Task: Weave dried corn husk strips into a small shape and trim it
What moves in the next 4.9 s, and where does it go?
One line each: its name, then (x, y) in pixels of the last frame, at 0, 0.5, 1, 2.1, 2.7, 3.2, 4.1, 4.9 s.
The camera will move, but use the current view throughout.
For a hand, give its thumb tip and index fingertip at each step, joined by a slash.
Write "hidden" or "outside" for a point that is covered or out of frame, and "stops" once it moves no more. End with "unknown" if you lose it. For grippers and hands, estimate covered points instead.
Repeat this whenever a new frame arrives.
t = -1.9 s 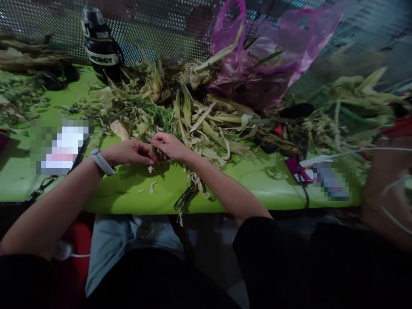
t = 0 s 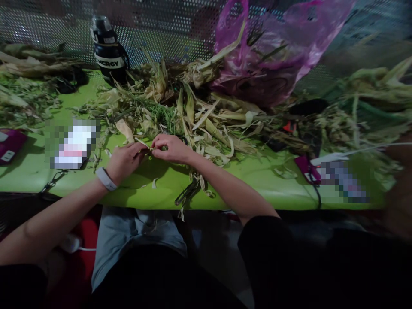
left hand: (144, 153)/(148, 151) (147, 152)/(146, 152) (145, 150)/(144, 149) (147, 156)/(149, 154) (152, 157)/(153, 152) (155, 158)/(155, 157) (152, 147)/(146, 154) (146, 149)/(142, 155)
right hand: (154, 152)/(158, 154) (152, 152)/(146, 149) (149, 149)/(148, 148) (171, 145)/(172, 146) (156, 141)/(159, 141) (155, 140)/(159, 141) (153, 146)/(157, 147) (153, 148)/(156, 150)

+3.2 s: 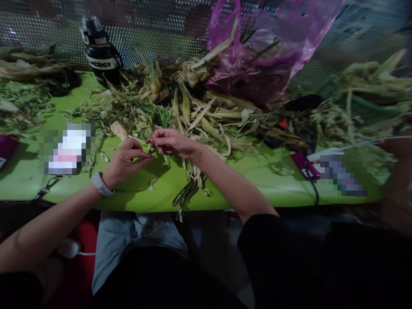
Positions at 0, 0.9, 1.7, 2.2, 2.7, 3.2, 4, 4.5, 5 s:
woven corn husk strips: (151, 149) (147, 150) (145, 152) (151, 155) (150, 151) (143, 148) (143, 161) (143, 158) (145, 150)
left hand: (151, 160)/(151, 159) (147, 150)/(142, 157) (142, 152)/(138, 158) (147, 158)/(147, 160) (146, 155)/(145, 156) (141, 153)/(140, 147) (142, 150)/(141, 157) (137, 152)/(141, 153) (138, 152)/(143, 150)
right hand: (151, 142)/(154, 143) (149, 148)/(153, 150) (149, 150)/(152, 152) (151, 145)/(153, 147) (152, 144)/(154, 146) (151, 140)/(155, 142) (146, 166)/(147, 166) (147, 162)/(147, 163) (150, 156)/(159, 159)

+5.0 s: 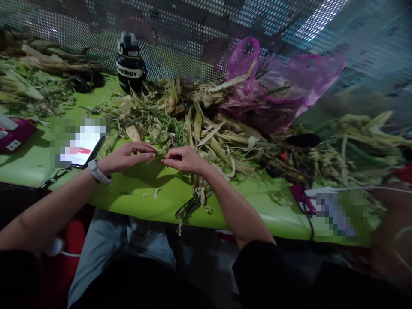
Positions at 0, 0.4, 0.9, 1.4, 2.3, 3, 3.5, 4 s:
woven corn husk strips: (159, 156) (158, 157) (154, 157) (156, 152) (173, 160) (182, 153) (162, 134) (160, 135)
left hand: (153, 157)/(157, 156) (146, 146)/(151, 151) (149, 157)/(145, 155) (142, 159)/(153, 152) (158, 168)/(161, 131) (181, 166)/(178, 157) (161, 132)/(153, 138) (156, 137)/(157, 140)
right hand: (163, 163)/(170, 167) (165, 161)/(176, 166) (175, 158)/(182, 157) (176, 138)/(177, 148) (185, 130)/(192, 142) (199, 119)/(199, 131) (162, 149)/(163, 145) (168, 146)/(166, 145)

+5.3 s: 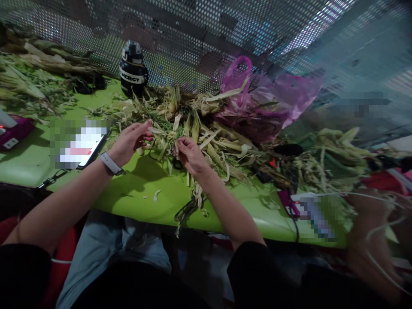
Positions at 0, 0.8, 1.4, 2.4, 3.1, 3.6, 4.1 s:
woven corn husk strips: (165, 137) (166, 137) (154, 126) (148, 119) (143, 121) (163, 174) (167, 173)
black-handled scissors: (176, 160) (176, 160) (178, 156) (189, 156) (210, 146) (188, 135) (185, 135)
left hand: (150, 123)/(154, 128) (162, 139)/(162, 144) (155, 131)/(156, 130) (148, 127)/(143, 118) (145, 124)/(141, 115) (156, 145)/(158, 130) (166, 179)/(171, 170)
right hand: (177, 143)/(178, 144) (175, 143)/(175, 146) (179, 163)/(182, 154) (194, 162)/(193, 158) (209, 151)/(207, 154) (192, 129)/(177, 141) (192, 129)/(177, 143)

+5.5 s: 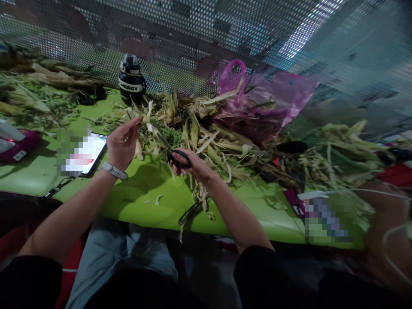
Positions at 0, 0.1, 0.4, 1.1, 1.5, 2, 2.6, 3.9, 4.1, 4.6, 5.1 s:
woven corn husk strips: (145, 121) (146, 121) (153, 127) (157, 138) (158, 138) (151, 134) stops
left hand: (139, 129)/(140, 118) (141, 131)/(142, 120) (146, 135)/(148, 125) (149, 141)/(147, 124) (151, 140)/(148, 125) (147, 136)/(144, 133) (149, 138)/(147, 135) (150, 137)/(148, 134) (151, 138)/(149, 135) (151, 139)/(149, 132) (151, 137)/(150, 136)
right hand: (173, 154)/(174, 163) (177, 151)/(174, 163) (169, 156)/(175, 159) (177, 159)/(181, 152) (179, 156)/(182, 152) (174, 172)/(181, 166) (169, 165)/(178, 163) (170, 164)/(178, 162) (170, 163)/(179, 161) (167, 164)/(178, 162) (171, 166)/(177, 167)

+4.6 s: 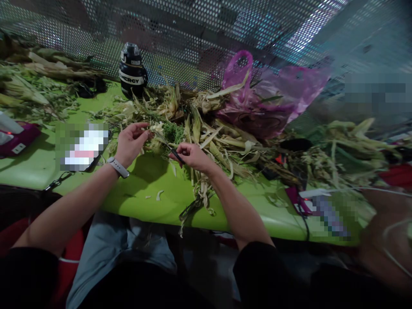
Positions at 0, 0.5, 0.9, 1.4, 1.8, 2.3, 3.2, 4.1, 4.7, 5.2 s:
woven corn husk strips: (154, 130) (155, 128) (155, 129) (154, 128) (154, 128) (156, 128) (158, 129) (156, 134) (162, 144) (162, 140)
black-handled scissors: (173, 151) (173, 153) (173, 152) (174, 152) (174, 151) (172, 149) (170, 147) (185, 157) (185, 153) (182, 149)
left hand: (152, 133)/(150, 127) (152, 131)/(151, 131) (150, 131)/(150, 130) (150, 131)/(149, 130) (150, 131)/(150, 129) (153, 133)/(153, 130) (154, 135)/(155, 132) (151, 134)/(145, 137) (160, 143)/(152, 144) (157, 135)/(157, 135)
right hand: (169, 159)/(179, 157) (172, 161)/(179, 162) (173, 159)/(179, 161) (172, 160)/(180, 160) (171, 160)/(179, 159) (168, 157)/(177, 158) (166, 155)/(174, 158) (183, 168)/(189, 163) (185, 164)/(188, 159) (177, 156)/(187, 154)

